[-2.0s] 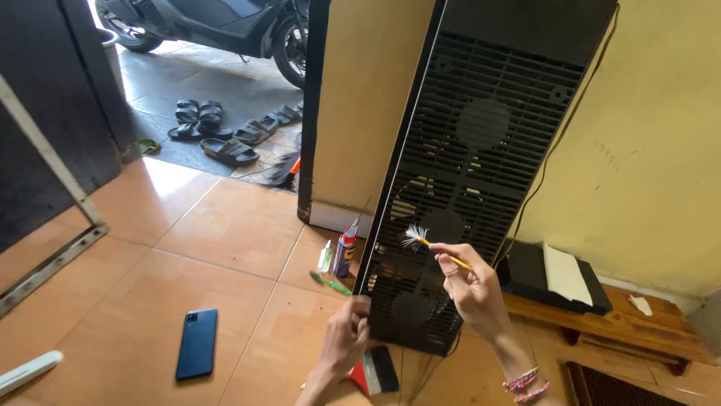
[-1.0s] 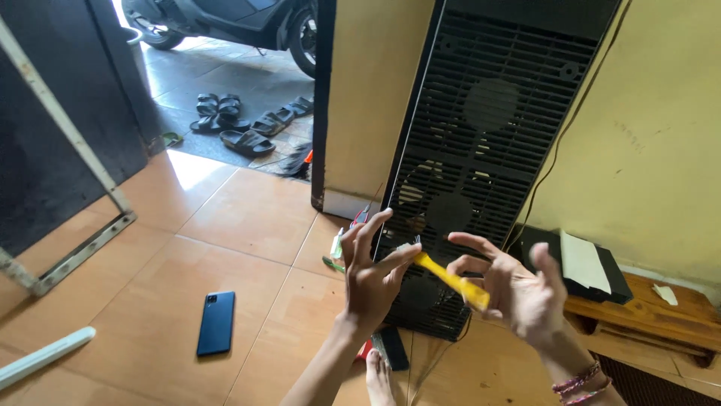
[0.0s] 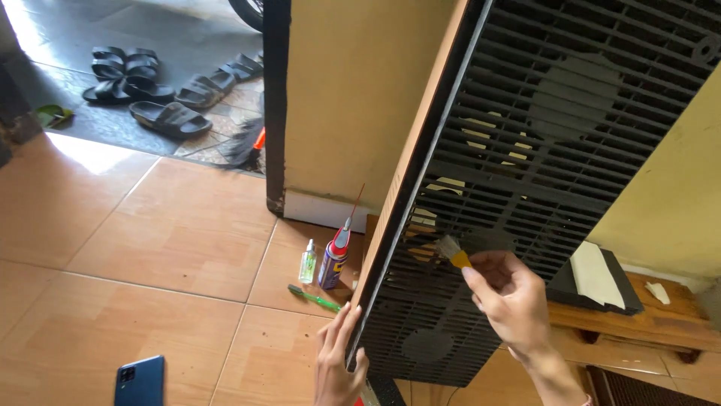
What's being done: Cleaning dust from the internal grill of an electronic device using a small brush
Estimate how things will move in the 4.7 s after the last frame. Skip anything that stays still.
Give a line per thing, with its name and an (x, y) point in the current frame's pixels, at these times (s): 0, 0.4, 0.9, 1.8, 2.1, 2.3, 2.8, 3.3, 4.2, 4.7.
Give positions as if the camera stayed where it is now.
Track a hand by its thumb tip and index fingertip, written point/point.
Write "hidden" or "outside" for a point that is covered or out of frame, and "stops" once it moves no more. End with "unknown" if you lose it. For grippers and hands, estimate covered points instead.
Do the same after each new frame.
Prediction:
small yellow-handled brush: (464, 264) (472, 277) (474, 304) (445, 337) (442, 338) (451, 347) (447, 343) (426, 335) (412, 341) (415, 342)
left hand: (359, 352)/(356, 309) (359, 372)/(345, 319) (357, 371)/(348, 321) stops
right hand: (465, 271)/(468, 265) (469, 281)/(472, 277) (487, 310)/(466, 303) (450, 346)/(439, 343) (450, 350)/(434, 343) (457, 362)/(446, 353) (444, 351)/(438, 341) (422, 341)/(415, 330) (408, 352)/(403, 337) (419, 358)/(409, 345)

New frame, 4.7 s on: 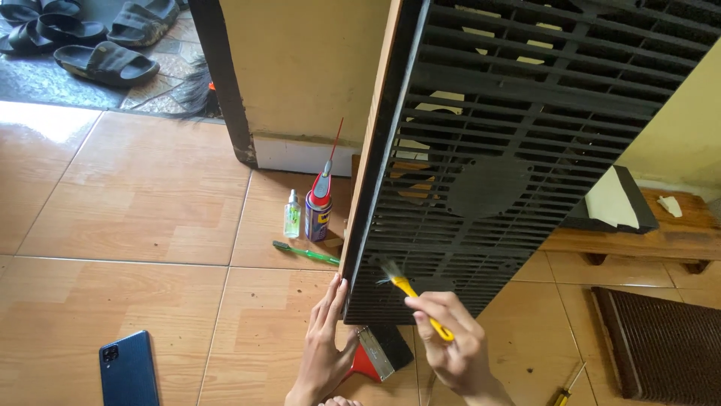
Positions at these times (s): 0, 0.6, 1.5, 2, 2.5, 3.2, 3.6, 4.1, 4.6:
small yellow-handled brush: (415, 299) (408, 294) (421, 281) (427, 285) (414, 296) stops
right hand: (420, 316)/(408, 302) (404, 308)/(398, 289) (434, 286)/(416, 277) (426, 294)/(414, 279) (416, 310)/(404, 298) (439, 333)/(401, 301) (426, 329)/(394, 302) (433, 333)/(400, 304) (435, 325)/(398, 296)

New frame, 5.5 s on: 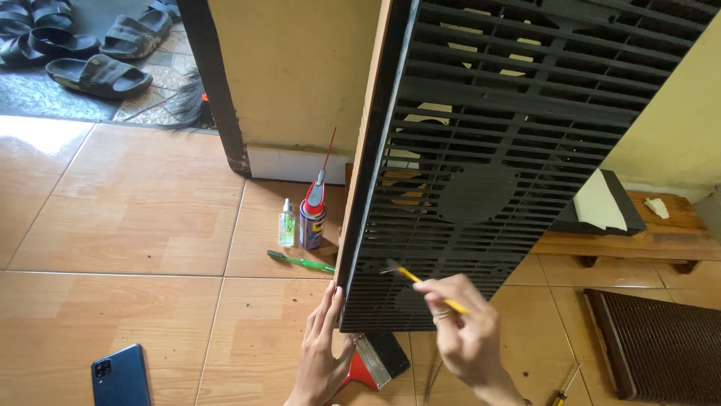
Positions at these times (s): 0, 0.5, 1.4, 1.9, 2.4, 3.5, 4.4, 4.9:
small yellow-handled brush: (426, 288) (441, 275) (431, 297) (441, 299) (441, 289) (457, 285) (433, 310) (423, 306)
left hand: (348, 339)/(339, 290) (348, 338)/(338, 290) (373, 313)/(360, 254) (367, 316)/(365, 254) (370, 317)/(367, 253) (370, 319)/(369, 254) (362, 320)/(364, 255) (356, 324)/(366, 258)
right hand: (433, 297)/(417, 289) (457, 287)/(438, 276) (437, 311)/(423, 292) (450, 313)/(433, 295) (445, 299)/(434, 285) (476, 285)/(454, 284) (443, 325)/(428, 312) (437, 312)/(420, 303)

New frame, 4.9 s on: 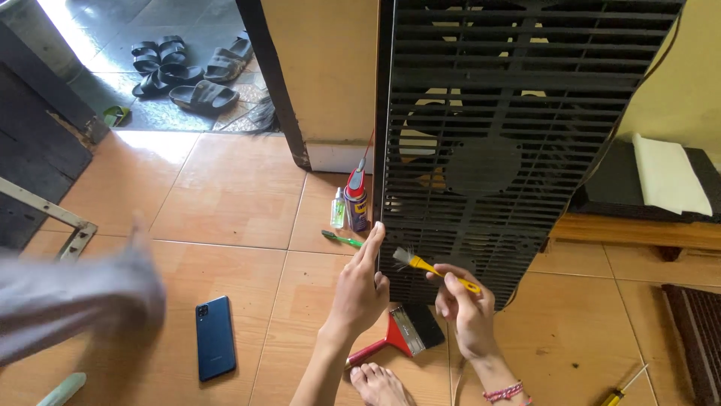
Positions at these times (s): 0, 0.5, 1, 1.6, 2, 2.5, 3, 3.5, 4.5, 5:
small yellow-handled brush: (436, 272) (444, 256) (427, 268) (424, 272) (410, 271) (425, 256) (434, 269) (429, 253) (411, 247) (401, 238)
right hand: (448, 277)/(434, 269) (456, 259)/(444, 257) (422, 279)/(423, 265) (420, 284)/(419, 267) (409, 287)/(401, 268) (424, 264)/(418, 255) (436, 277)/(427, 268) (436, 261)/(426, 249) (406, 247)/(409, 246) (396, 244)/(398, 244)

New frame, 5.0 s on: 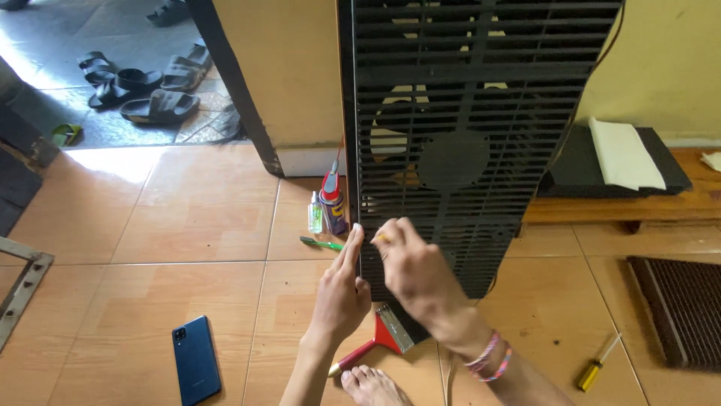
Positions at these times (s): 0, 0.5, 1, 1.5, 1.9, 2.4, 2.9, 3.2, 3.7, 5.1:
small yellow-handled brush: (381, 238) (433, 245) (412, 276) (399, 279) (404, 270) (391, 271) (406, 270) (391, 266) (394, 270) (408, 257)
right hand: (376, 244)/(378, 244) (438, 248)/(429, 248) (420, 288)/(409, 280) (409, 292)/(399, 282) (401, 283)/(398, 266) (393, 279)/(380, 274) (403, 278)/(396, 269) (383, 274)/(379, 256) (387, 284)/(385, 266) (403, 261)/(398, 252)

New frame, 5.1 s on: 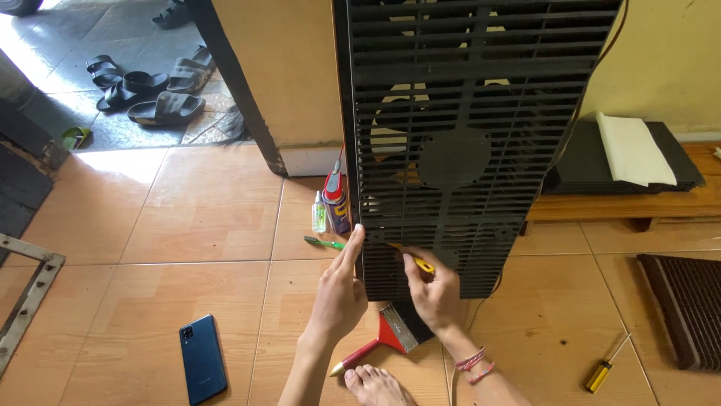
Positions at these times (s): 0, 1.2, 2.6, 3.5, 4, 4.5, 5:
small yellow-handled brush: (411, 256) (391, 258) (390, 256) (409, 255) (393, 248) (398, 251) (411, 249)
right hand: (406, 260)/(401, 251) (386, 261)/(378, 256) (385, 258)/(379, 250) (405, 260)/(401, 258) (387, 248)/(386, 253) (398, 261)/(395, 259) (413, 253)/(414, 255)

